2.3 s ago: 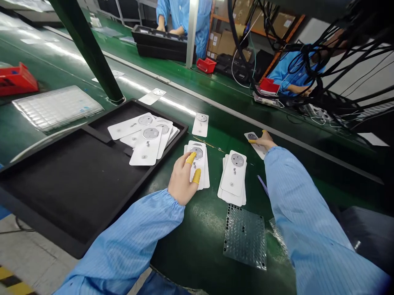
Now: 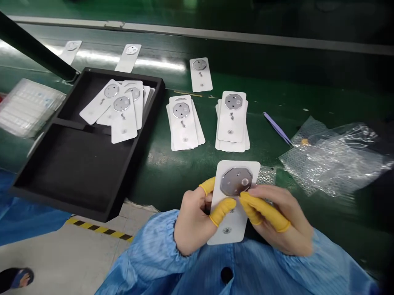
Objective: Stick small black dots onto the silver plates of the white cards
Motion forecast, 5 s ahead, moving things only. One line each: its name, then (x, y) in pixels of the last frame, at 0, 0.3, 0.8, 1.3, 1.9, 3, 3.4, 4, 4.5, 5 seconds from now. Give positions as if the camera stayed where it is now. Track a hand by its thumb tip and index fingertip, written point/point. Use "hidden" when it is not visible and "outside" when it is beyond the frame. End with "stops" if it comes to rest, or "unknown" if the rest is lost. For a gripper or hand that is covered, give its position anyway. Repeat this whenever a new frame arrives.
white card with silver plate: (230, 202) (240, 198) (233, 203) (239, 203) (238, 199) (229, 199) (203, 188) (207, 182) stops
purple tweezers: (278, 129) (278, 129) (278, 129) (278, 129) (278, 129) (278, 129) (273, 123) (232, 175) (227, 177) (231, 178)
left hand: (234, 202)/(230, 177) (241, 205)/(241, 200) (238, 201)/(234, 205) (244, 199)/(243, 200) (243, 199)/(250, 195) (237, 191)/(231, 196) (208, 176)/(202, 170) (203, 193)/(202, 192) (203, 195)/(204, 185) (204, 199)/(203, 193)

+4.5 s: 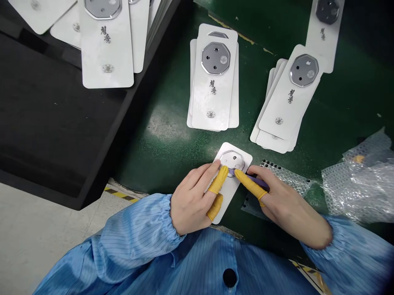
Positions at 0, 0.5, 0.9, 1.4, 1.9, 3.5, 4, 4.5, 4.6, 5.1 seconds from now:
white card with silver plate: (228, 180) (228, 180) (225, 184) (218, 170) (221, 176) (230, 190) (230, 191) (204, 178) (206, 176) (216, 165)
white card with silver plate: (324, 31) (324, 31) (324, 31) (324, 31) (324, 31) (366, 61) outside (135, 36) stops
purple tweezers: (251, 179) (255, 180) (252, 171) (360, 143) (368, 157) (368, 157) hidden hidden hidden outside
left hand: (218, 196)/(220, 183) (217, 199)/(216, 190) (222, 195)/(218, 180) (214, 181)/(211, 150) (218, 192)/(208, 167) (255, 181)/(238, 164) (252, 181)/(238, 166) (214, 168)/(210, 143) (210, 166)/(214, 143) (210, 194)/(207, 174)
right hand: (260, 190)/(241, 177) (266, 191)/(259, 204) (275, 190)/(253, 179) (350, 148)/(351, 134) (246, 172)/(240, 168) (367, 65)/(389, 56) (373, 2)/outside (239, 59)/(232, 38) (320, 96)/(308, 88) (382, 138)/outside

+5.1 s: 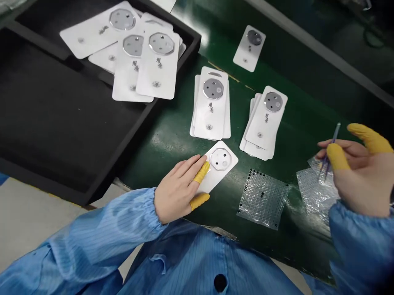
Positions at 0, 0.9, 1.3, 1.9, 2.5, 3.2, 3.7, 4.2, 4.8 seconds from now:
purple tweezers: (329, 152) (231, 162) (229, 167) (229, 167) (230, 163) (229, 167) (233, 173) (234, 172) hidden
left hand: (208, 195)/(205, 177) (209, 188)/(205, 175) (209, 187)/(201, 181) (214, 184)/(212, 165) (216, 190)/(210, 171) (217, 188)/(207, 177) (216, 189)/(214, 167) (214, 184)/(212, 176) (208, 180)/(211, 147)
right hand: (324, 147)/(335, 127) (237, 177)/(232, 159) (235, 182)/(225, 167) (237, 179)/(222, 163) (236, 177)/(225, 163) (233, 183)/(224, 170) (235, 184)/(223, 173) (236, 183)/(228, 187) unknown

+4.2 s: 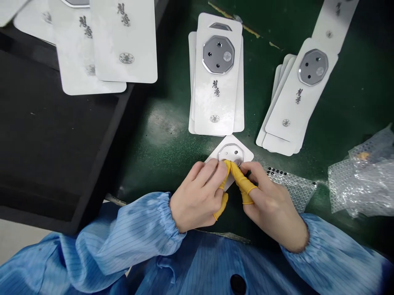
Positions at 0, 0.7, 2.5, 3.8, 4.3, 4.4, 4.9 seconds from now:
white card with silver plate: (225, 166) (219, 171) hidden (319, 266) (337, 249) (346, 248) (324, 255)
purple tweezers: (247, 175) hidden (345, 141) stops
left hand: (223, 190)/(220, 179) (215, 182)/(217, 149) unknown

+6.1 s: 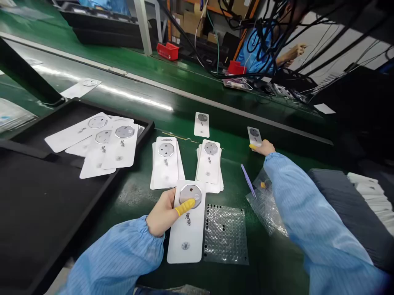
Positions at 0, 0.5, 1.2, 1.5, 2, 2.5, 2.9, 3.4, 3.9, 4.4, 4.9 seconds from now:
white card with silver plate: (187, 221) (182, 221) (182, 230) (181, 233) (163, 231) (176, 220) stops
white card with silver plate: (255, 138) (253, 132) (166, 155) (120, 141) (110, 150) stops
purple tweezers: (248, 180) (248, 180) (248, 180) (248, 180) (246, 177) (246, 178) (208, 214) (205, 226) (199, 227) (197, 229) (199, 236)
left hand: (201, 200)/(195, 197) (197, 201)/(193, 197) (196, 220)/(190, 214) (194, 218)/(187, 213) (170, 222)/(173, 184) (178, 257)/(170, 237) (168, 253)/(164, 234) (166, 246)/(168, 224) (166, 246)/(170, 224) (166, 245)/(169, 222) (175, 240)/(174, 225)
right hand: (253, 141)/(257, 140) (248, 138)/(251, 127) (165, 164)/(165, 153) (113, 150)/(112, 139) (238, 179)/(244, 171) (239, 182)/(236, 168) (208, 221)/(193, 209) (203, 246)/(197, 222) (197, 249)/(192, 223) (195, 251)/(189, 221) (191, 246)/(186, 222)

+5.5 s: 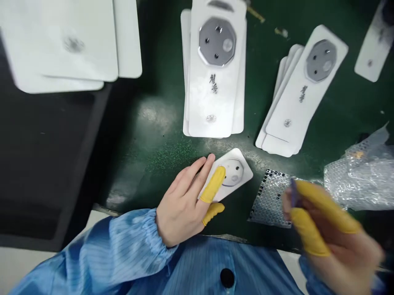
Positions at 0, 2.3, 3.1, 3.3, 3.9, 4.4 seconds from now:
white card with silver plate: (222, 179) (303, 246) (279, 205) (268, 213) (259, 243) (252, 230)
white card with silver plate: (377, 41) outside outside stops
purple tweezers: (294, 193) (341, 146) stops
clear sheet of black dots: (274, 199) (274, 199) (274, 199) (275, 196) (286, 204) (279, 201)
left hand: (222, 203)/(219, 170) outside/(313, 204) (333, 188)/(279, 176) unknown
right hand: (284, 209)/(292, 183) outside unknown

